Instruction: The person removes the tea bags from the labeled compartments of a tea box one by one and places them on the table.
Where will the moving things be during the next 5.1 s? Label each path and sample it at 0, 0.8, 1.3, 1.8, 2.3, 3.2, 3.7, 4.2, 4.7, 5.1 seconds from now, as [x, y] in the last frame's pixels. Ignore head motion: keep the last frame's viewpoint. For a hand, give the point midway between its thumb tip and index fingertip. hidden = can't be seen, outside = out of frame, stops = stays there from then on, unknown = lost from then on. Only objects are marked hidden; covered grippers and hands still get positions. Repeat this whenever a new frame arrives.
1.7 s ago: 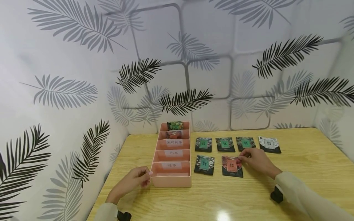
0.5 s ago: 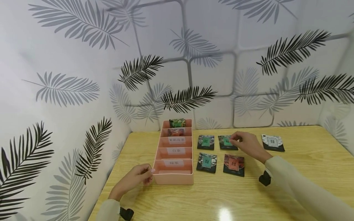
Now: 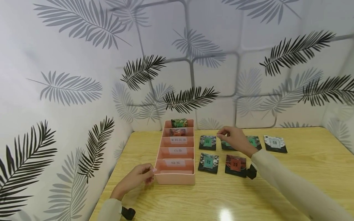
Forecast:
red and black tea bag: [178, 132] [178, 132] [178, 132] [178, 132] [176, 131] [178, 127] [183, 126] [191, 129] [203, 134] [211, 139]
right hand: [215, 134] [193, 129] [187, 129] [185, 129] [181, 129] [184, 122] [191, 119] [198, 122] [209, 126] [217, 129]

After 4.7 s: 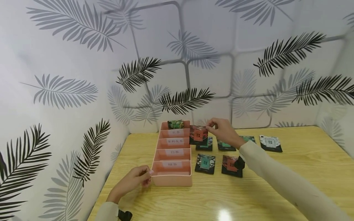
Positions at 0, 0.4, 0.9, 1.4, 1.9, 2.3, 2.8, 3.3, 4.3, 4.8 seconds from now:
red and black tea bag: [199, 135] [207, 140] [221, 144] [233, 148] [247, 153] [254, 159] [257, 164] [256, 165] [251, 163] [251, 163]
right hand: [204, 127] [213, 130] [226, 134] [237, 137] [249, 141] [255, 145] [256, 151] [256, 152] [254, 148] [247, 142]

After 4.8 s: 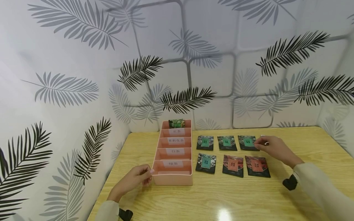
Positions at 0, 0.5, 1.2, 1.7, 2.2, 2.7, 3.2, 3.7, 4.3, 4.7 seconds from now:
right hand: [248, 142] [238, 137] [220, 130] [207, 128] [198, 125] [194, 124] [188, 122] [184, 120] [182, 123] [181, 123]

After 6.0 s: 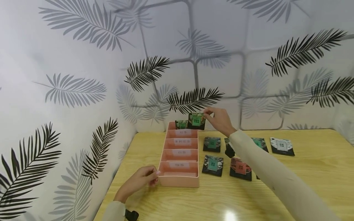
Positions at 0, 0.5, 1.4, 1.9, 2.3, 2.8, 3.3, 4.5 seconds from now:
green and black tea bag: [196, 121] [202, 124] [218, 135] [232, 138] [243, 141] [261, 147] [281, 155] [296, 170]
right hand: [202, 114] [207, 117] [223, 126] [236, 129] [247, 131] [265, 136] [282, 143] [291, 154]

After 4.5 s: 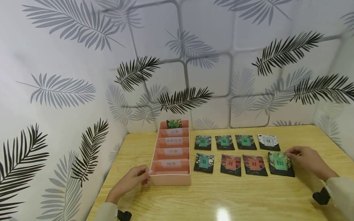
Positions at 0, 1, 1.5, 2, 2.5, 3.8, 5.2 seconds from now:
right hand: [277, 150] [275, 145] [261, 140] [246, 133] [229, 128] [186, 120] [178, 123]

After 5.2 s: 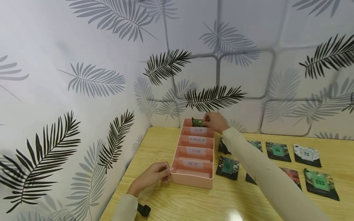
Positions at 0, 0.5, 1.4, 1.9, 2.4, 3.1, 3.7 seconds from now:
green and black tea bag: [199, 123] [200, 122] [212, 120] [220, 133] [227, 145] [233, 170] [233, 191]
right hand: [202, 122] [203, 117] [217, 112] [223, 124] [230, 134] [238, 156] [236, 174]

